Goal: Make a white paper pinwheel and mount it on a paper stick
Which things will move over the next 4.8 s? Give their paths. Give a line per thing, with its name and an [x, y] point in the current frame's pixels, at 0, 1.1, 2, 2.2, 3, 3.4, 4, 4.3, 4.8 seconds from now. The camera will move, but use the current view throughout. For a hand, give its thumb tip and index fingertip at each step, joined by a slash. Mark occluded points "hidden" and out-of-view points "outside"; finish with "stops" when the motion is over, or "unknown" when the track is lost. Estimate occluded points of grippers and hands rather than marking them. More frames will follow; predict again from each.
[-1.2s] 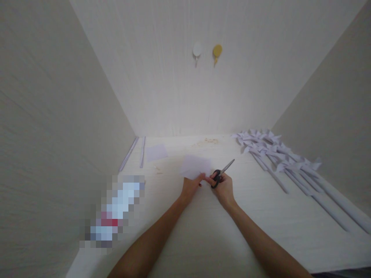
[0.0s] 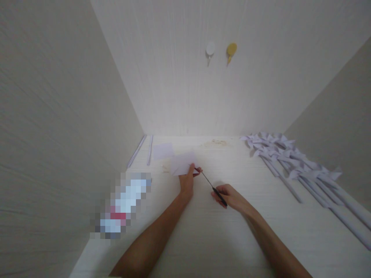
white paper square: [183, 164] [183, 163] [184, 163] [184, 163] [196, 164] [208, 169] [219, 171] [216, 171] [213, 176]
black-handled scissors: [213, 188] [213, 188] [213, 188] [213, 188] [226, 170] [233, 170] [246, 169] [243, 169] [240, 169]
left hand: [194, 164]/[196, 166] [195, 163]/[196, 167] [194, 163]/[196, 166] [194, 164]/[196, 167] [204, 168]/[206, 170] [212, 175]/[209, 172] [217, 181]/[216, 186] [211, 177]/[213, 180] [214, 183]/[213, 173]
right hand: [210, 194]/[219, 202] [210, 193]/[219, 202] [210, 193]/[220, 201] [210, 193]/[220, 202] [218, 175]/[219, 183] [221, 174]/[224, 175] [231, 170]/[234, 169] [229, 172]/[232, 170] [228, 171]/[230, 171]

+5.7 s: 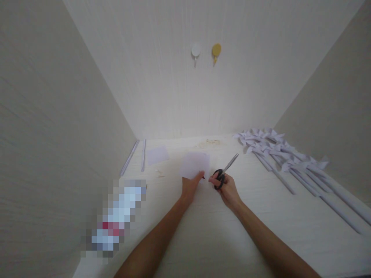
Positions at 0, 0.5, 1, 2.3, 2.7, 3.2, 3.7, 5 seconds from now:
white paper square: [195, 166] [197, 166] [199, 166] [200, 167] [193, 165] [178, 162] stops
black-handled scissors: [224, 171] [222, 176] [223, 175] [223, 174] [222, 172] [210, 184] stops
left hand: [202, 172]/[198, 168] [203, 172]/[197, 166] [205, 173]/[201, 168] [207, 174]/[204, 169] [200, 170]/[196, 166] [188, 163]/[188, 163] stops
right hand: [210, 180]/[213, 179] [206, 183]/[212, 183] [208, 180]/[214, 181] [208, 179]/[215, 180] [209, 177]/[212, 179] [207, 190]/[217, 198] stops

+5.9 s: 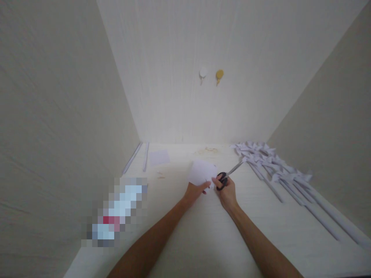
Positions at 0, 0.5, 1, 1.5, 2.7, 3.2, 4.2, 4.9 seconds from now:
white paper square: [203, 174] [206, 182] [206, 179] [196, 171] [197, 171] [197, 172] [184, 167] [179, 167]
black-handled scissors: [228, 175] [230, 172] [237, 174] [218, 177] [221, 177] [221, 177] [211, 178] [205, 188]
left hand: [209, 181]/[207, 180] [203, 187]/[204, 186] [209, 188]/[209, 192] [203, 179]/[201, 185] [205, 181]/[199, 189] [205, 180]/[203, 181] [193, 171]/[192, 172] [189, 169]/[190, 170]
right hand: [214, 178]/[218, 180] [216, 178]/[221, 178] [221, 174]/[225, 175] [205, 184]/[211, 185] [206, 183]/[212, 184] [207, 181]/[212, 184] [206, 183]/[207, 190] [202, 191]/[211, 204]

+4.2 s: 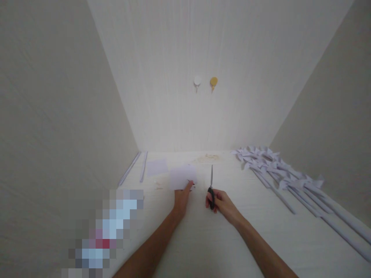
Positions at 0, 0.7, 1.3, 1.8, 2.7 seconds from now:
white paper square: [183, 177] [176, 177] [177, 177] [176, 177] [200, 184]
black-handled scissors: [211, 188] [205, 200] [205, 200] [205, 200] [228, 184]
left hand: [192, 181]/[191, 182] [188, 178]/[189, 180] [188, 178]/[191, 181] [188, 179]/[191, 182] [207, 194]/[205, 195]
right hand: [206, 194]/[208, 202] [202, 204]/[212, 218] [201, 204]/[214, 219] [202, 204]/[214, 220] [212, 188]/[218, 190]

